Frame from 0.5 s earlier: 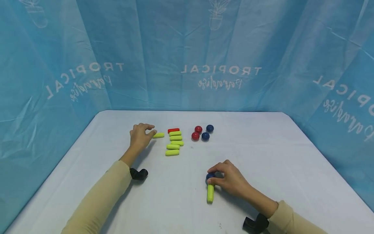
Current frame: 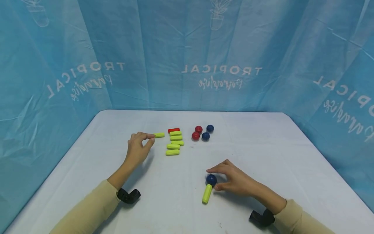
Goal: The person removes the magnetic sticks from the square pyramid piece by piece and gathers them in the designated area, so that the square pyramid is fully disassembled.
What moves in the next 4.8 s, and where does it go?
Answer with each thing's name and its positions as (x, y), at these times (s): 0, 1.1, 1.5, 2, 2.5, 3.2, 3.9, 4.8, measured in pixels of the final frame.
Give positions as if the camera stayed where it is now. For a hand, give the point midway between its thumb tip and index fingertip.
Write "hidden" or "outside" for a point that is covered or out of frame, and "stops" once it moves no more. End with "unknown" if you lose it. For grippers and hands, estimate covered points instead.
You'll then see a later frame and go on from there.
yellow-green magnetic stick: (207, 194) (199, 184) (200, 182) (199, 183) (166, 148) (159, 139) stops
dark blue magnetic ball: (212, 180) (213, 182) (213, 182) (213, 182) (213, 183) (213, 182) (213, 180) (216, 136)
left hand: (151, 137) (198, 184) (198, 182) (197, 183) (165, 148) (157, 138) (178, 177) (184, 203)
right hand: (205, 179) (207, 182) (205, 180) (204, 182) (206, 181) (206, 181) (205, 178) (211, 134)

